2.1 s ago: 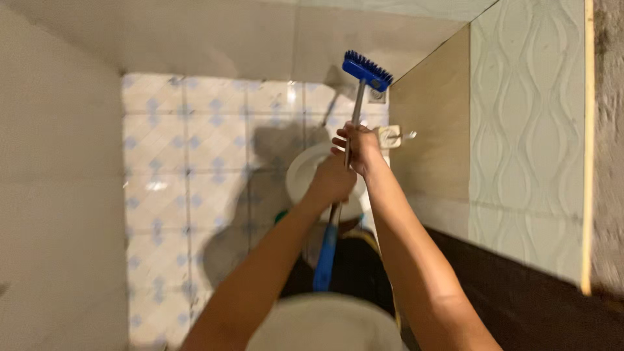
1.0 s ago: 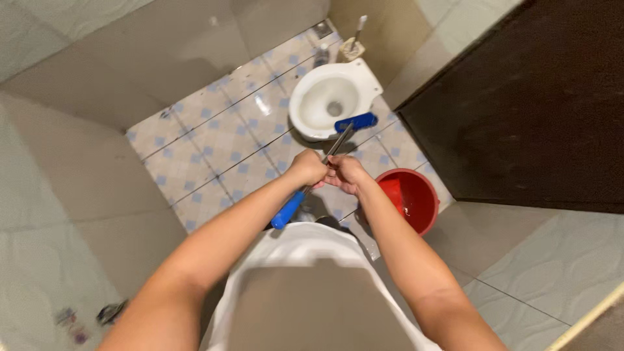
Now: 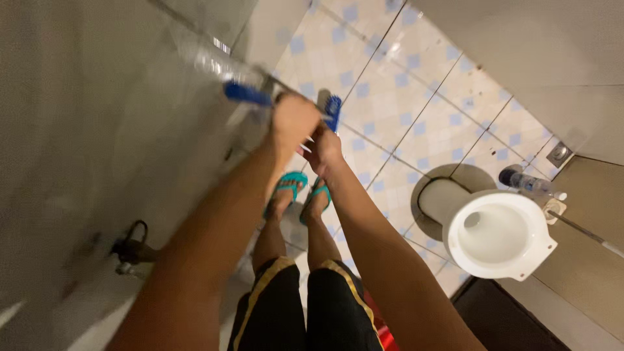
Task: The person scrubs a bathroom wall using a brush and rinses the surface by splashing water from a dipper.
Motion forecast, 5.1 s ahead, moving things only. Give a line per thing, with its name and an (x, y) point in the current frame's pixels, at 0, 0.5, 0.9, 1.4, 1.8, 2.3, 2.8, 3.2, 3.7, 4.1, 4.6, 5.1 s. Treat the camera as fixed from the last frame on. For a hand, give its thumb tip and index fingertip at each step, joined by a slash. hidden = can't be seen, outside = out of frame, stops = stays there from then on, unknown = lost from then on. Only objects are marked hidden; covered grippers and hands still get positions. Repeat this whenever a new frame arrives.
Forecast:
long-handled blue scrub brush: (291, 105) (276, 91) (301, 118) stops
red plastic water dipper: (412, 330) (412, 330) (412, 330) (412, 330) (412, 330) (421, 295) (420, 296) outside (396, 323) (401, 326) (434, 314) (474, 254)
left hand: (304, 120)/(301, 121) (278, 102)/(270, 99) (335, 148)/(337, 141) (435, 295)/(429, 285) (403, 335)/(401, 330) (402, 275)/(397, 271) (381, 270)/(376, 266) (348, 264)/(344, 257) (338, 272)/(336, 263) (353, 235)/(352, 226) (397, 267)/(392, 259) (452, 267)/(447, 244)
right hand: (318, 124)/(306, 121) (325, 129)/(310, 131) (366, 162)/(363, 153) (426, 345)/(424, 335) outside (420, 305)/(405, 302) (406, 294)/(404, 296) outside (357, 339)/(363, 338) (364, 343)/(368, 340) (389, 323)/(392, 321) (451, 287)/(439, 282)

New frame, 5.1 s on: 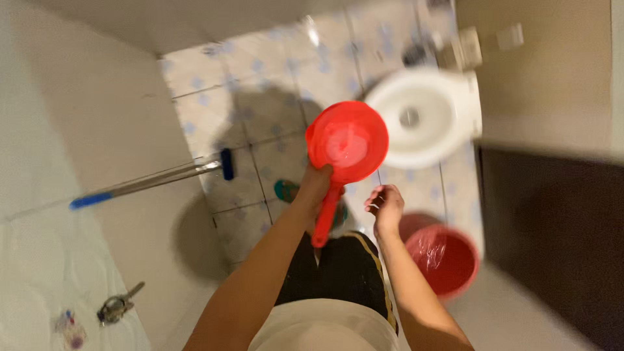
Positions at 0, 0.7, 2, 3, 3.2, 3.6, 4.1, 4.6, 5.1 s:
red plastic water dipper: (344, 151) (210, 105) (264, 214) (204, 87) (303, 124) (393, 107) outside (413, 133) (471, 255)
left hand: (333, 173)/(331, 159) (263, 125)/(193, 103) (279, 203)/(251, 217) (234, 133)/(211, 125) (281, 152)/(283, 150) (367, 123)/(362, 117) (434, 65)/(435, 52) (392, 154)/(390, 144) (421, 257)/(440, 240)
right hand: (386, 187)/(376, 189) (288, 66)/(283, 74) (294, 146)/(286, 149) (223, 100)/(226, 118) (312, 143)/(321, 154) (419, 96)/(403, 101) outside (412, 168)/(411, 170) (442, 275)/(431, 261)

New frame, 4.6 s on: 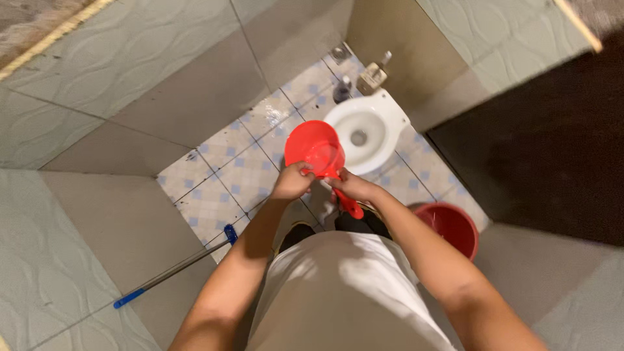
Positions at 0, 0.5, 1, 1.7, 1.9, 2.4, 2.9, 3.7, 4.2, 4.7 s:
red plastic water dipper: (317, 156) (397, 216) (434, 255) (393, 226) (392, 219) (450, 246) (456, 237) (523, 112) (498, 181) (564, 101)
left hand: (312, 175)/(311, 169) (368, 236)/(376, 218) (408, 247)/(409, 244) (385, 217)/(387, 213) (396, 219)/(399, 215) (415, 219)/(416, 216) (438, 171)/(435, 171) (446, 132)/(450, 128) (422, 176)/(424, 169) (419, 172)/(421, 166)
right hand: (326, 178)/(332, 180) (387, 241)/(380, 236) (426, 269)/(423, 268) (379, 238)/(391, 236) (376, 225)/(384, 225) (439, 268)/(443, 267) (463, 253)/(464, 262) (521, 151)/(521, 152) (506, 176)/(509, 176) (553, 132)/(532, 133)

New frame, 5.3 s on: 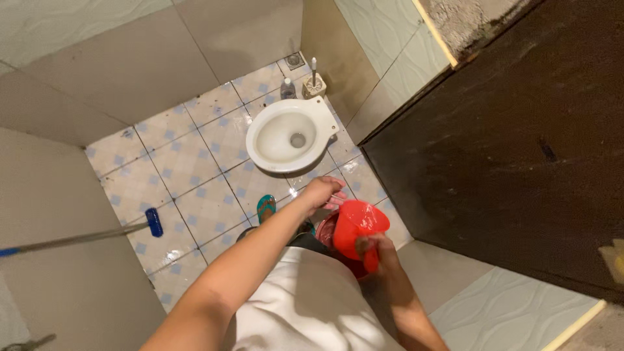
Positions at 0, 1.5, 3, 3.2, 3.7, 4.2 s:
red plastic water dipper: (360, 231) (341, 231) hidden (333, 220) stops
left hand: (339, 187)/(343, 185) (332, 188)/(334, 187) (157, 202)/(159, 196) (179, 187)/(180, 179) (232, 107)/(225, 85) (279, 120)/(281, 109)
right hand: (370, 229)/(365, 229) (360, 211)/(353, 212) (180, 197)/(178, 199) (188, 174)/(189, 169) (269, 111)/(274, 111) (301, 114)/(317, 115)

